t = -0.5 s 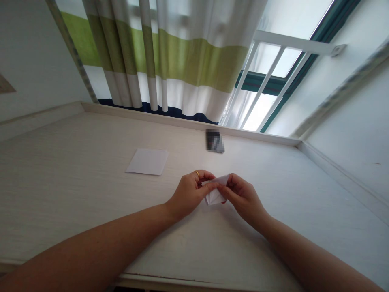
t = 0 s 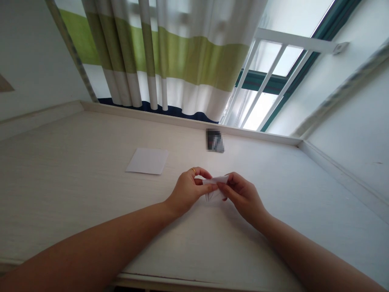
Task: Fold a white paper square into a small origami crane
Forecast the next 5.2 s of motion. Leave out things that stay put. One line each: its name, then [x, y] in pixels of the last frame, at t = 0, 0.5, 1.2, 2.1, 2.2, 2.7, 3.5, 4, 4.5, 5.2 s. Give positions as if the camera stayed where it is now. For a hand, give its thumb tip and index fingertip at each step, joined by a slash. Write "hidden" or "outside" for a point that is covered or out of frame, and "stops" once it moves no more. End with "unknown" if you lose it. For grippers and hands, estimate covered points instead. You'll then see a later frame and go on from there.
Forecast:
left hand: [218, 185]/[211, 177] [217, 183]/[213, 179] [217, 181]/[213, 180] [221, 193]/[215, 177] [221, 194]/[216, 177] [221, 202]/[217, 177] [223, 194]/[219, 186] [220, 196]/[218, 186] [221, 199]/[219, 188] [220, 200]/[218, 190]
right hand: [218, 184]/[224, 187] [219, 185]/[217, 184] [218, 184]/[218, 187] [221, 181]/[227, 187] [221, 181]/[227, 187] [221, 180]/[226, 185] [216, 183]/[217, 185] [218, 182]/[217, 185] [221, 182]/[217, 185] [228, 184]/[221, 183]

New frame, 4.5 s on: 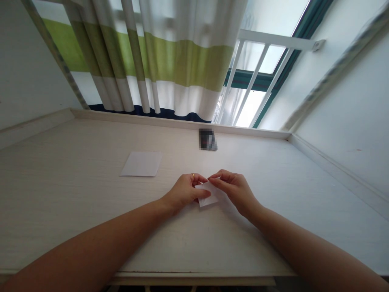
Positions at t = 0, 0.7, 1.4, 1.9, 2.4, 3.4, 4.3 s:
right hand: [212, 178]/[209, 182] [218, 179]/[212, 179] [220, 176]/[212, 178] [217, 172]/[214, 176] [213, 179]/[212, 184] [215, 178]/[218, 191] [212, 186]/[213, 190]

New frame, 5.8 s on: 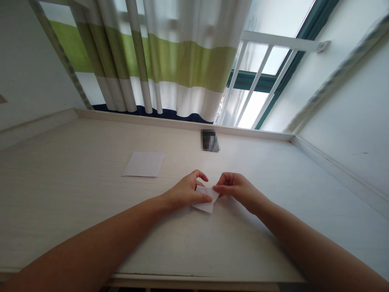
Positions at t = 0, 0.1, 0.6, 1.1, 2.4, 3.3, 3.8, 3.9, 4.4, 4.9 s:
folded white origami paper: [207, 199] [208, 197] [209, 193] [209, 190] stops
left hand: [212, 199]/[207, 182] [211, 202]/[207, 182] [205, 202]/[206, 181] [202, 185]/[206, 189] [199, 192]/[206, 186] [198, 195]/[205, 190] [196, 199]/[203, 195] [196, 197]/[203, 195] [190, 185]/[187, 192] [193, 192]/[201, 187]
right hand: [213, 188]/[220, 187] [214, 187]/[221, 187] [216, 185]/[224, 185] [218, 184]/[221, 186] [229, 195]/[223, 180] [228, 200]/[217, 187] [238, 199]/[223, 185] stops

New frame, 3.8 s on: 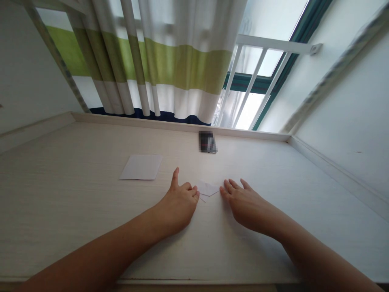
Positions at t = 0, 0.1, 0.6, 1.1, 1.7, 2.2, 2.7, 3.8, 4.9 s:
left hand: [193, 201]/[201, 197] [193, 199]/[201, 196] [186, 187]/[184, 194] [190, 194]/[198, 188] [189, 194]/[196, 188] [191, 195]/[198, 188] [196, 198]/[204, 191] [205, 200]/[204, 193] [198, 199]/[208, 195]
right hand: [235, 200]/[220, 187] [236, 200]/[221, 187] [234, 201]/[220, 188] [234, 200]/[221, 188] [219, 194]/[204, 181] [219, 194]/[205, 185] [221, 190]/[209, 189] [211, 203]/[211, 187] [214, 189]/[209, 193]

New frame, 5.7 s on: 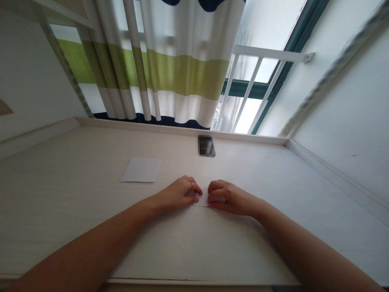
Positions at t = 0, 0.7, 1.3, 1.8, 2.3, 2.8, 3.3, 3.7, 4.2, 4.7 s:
right hand: [212, 204]/[209, 206] [209, 194]/[210, 199] [208, 195]/[208, 199] [208, 192]/[209, 197] stops

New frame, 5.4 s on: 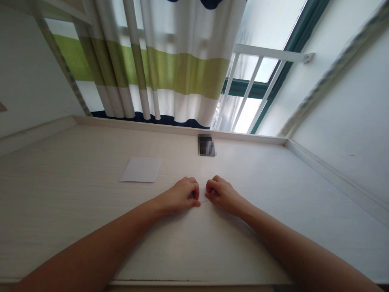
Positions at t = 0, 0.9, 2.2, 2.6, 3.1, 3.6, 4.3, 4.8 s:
folded white origami paper: [202, 195] [204, 192] [205, 193] [205, 192] [204, 193] [207, 196] [209, 200] [209, 200]
left hand: [200, 203]/[198, 201] [207, 196]/[201, 196] [197, 202]/[202, 193] [198, 202]/[202, 193] [197, 196]/[201, 188] [199, 188]/[201, 188] [207, 198]/[206, 199] [206, 198]/[205, 201]
right hand: [208, 194]/[208, 195] [209, 194]/[207, 195] [213, 194]/[213, 194] [204, 197]/[209, 194] [213, 195]/[207, 189] [209, 202]/[217, 201] [212, 196]/[215, 192] [212, 196]/[214, 192]

